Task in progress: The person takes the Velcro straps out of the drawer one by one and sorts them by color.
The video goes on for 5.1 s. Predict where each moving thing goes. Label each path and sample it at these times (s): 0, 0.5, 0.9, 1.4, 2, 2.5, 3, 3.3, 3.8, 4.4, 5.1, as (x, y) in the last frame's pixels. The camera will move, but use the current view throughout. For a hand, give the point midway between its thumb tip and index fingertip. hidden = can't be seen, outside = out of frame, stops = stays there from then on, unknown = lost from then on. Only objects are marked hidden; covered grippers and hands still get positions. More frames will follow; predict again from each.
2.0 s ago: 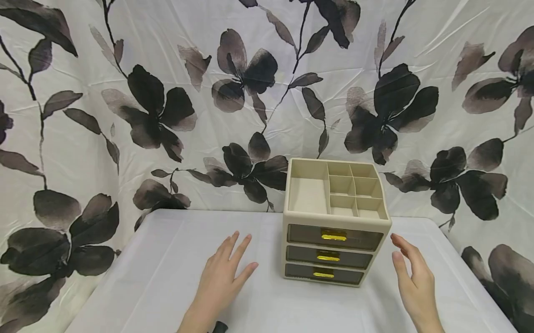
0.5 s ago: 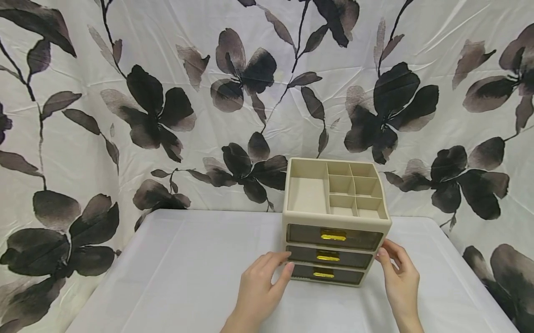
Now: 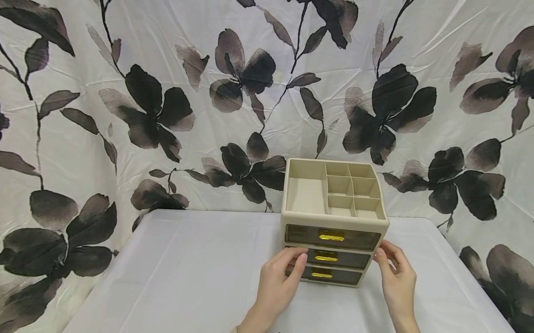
translucent top drawer with gold handle: (332, 239) (332, 239) (332, 239) (332, 239) (332, 239) (333, 240) (332, 241) (333, 243) (333, 245) (334, 249) (335, 256)
left hand: (299, 252) (308, 243) (313, 239) (319, 236) (321, 234) (322, 235) (321, 239) (322, 241) (322, 245) (323, 252) (323, 264)

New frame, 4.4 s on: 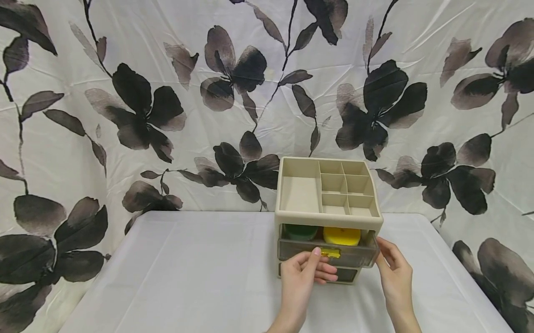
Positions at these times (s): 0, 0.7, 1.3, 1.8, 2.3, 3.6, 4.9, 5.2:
translucent top drawer with gold handle: (328, 247) (329, 254) (329, 259) (330, 264) stops
left hand: (317, 250) (317, 263) (317, 275) (318, 285) (320, 292) (320, 306) (314, 254) (313, 252)

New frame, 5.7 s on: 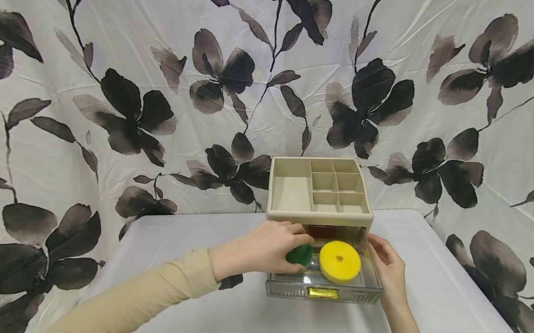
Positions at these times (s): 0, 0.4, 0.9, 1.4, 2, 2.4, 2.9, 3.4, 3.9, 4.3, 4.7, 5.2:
green Velcro roll: (296, 253) (297, 255) (297, 257) (298, 257) (300, 257) (301, 256) (299, 251) (288, 246) (268, 238) (255, 235) (245, 229) (241, 228)
left hand: (300, 255) (299, 257) (298, 258) (298, 260) (301, 259) (304, 257) (302, 255) (293, 251) (274, 242) (260, 237) (250, 228) (245, 226)

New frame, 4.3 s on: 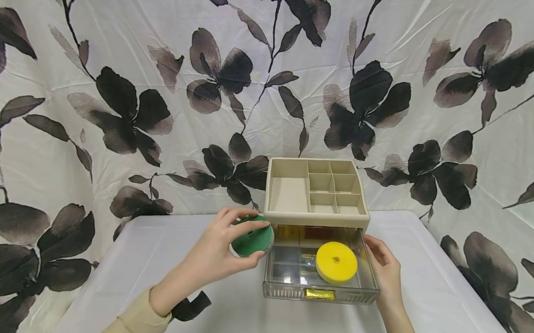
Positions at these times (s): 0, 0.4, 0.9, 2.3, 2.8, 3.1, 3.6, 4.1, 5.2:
green Velcro roll: (252, 236) hidden hidden (241, 232) stops
left hand: (258, 238) (247, 229) (242, 226) (245, 230) (244, 231) (244, 232) (244, 233) (241, 231) (242, 235)

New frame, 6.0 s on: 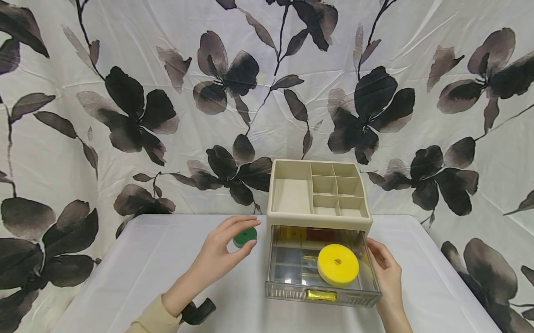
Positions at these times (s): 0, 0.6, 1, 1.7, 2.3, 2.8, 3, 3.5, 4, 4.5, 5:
left hand: (250, 232) (273, 232) (295, 244) (319, 255) (331, 263) (335, 267) (336, 269) (335, 272) (333, 274) (332, 272) (334, 267)

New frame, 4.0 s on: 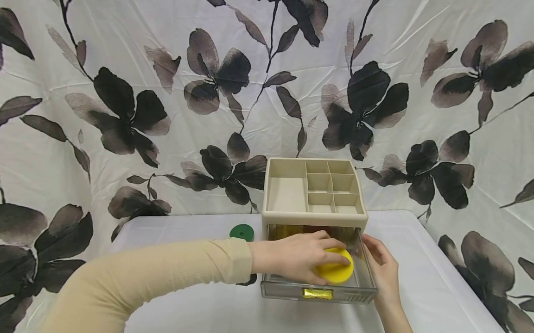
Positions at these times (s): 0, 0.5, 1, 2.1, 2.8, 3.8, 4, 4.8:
yellow Velcro roll: (334, 264) (331, 261) (332, 257) (326, 261) (286, 256) (236, 241) (235, 241) (238, 252)
left hand: (330, 272) (329, 271) (331, 265) (325, 268) (287, 263) (236, 241) (234, 241) (237, 251)

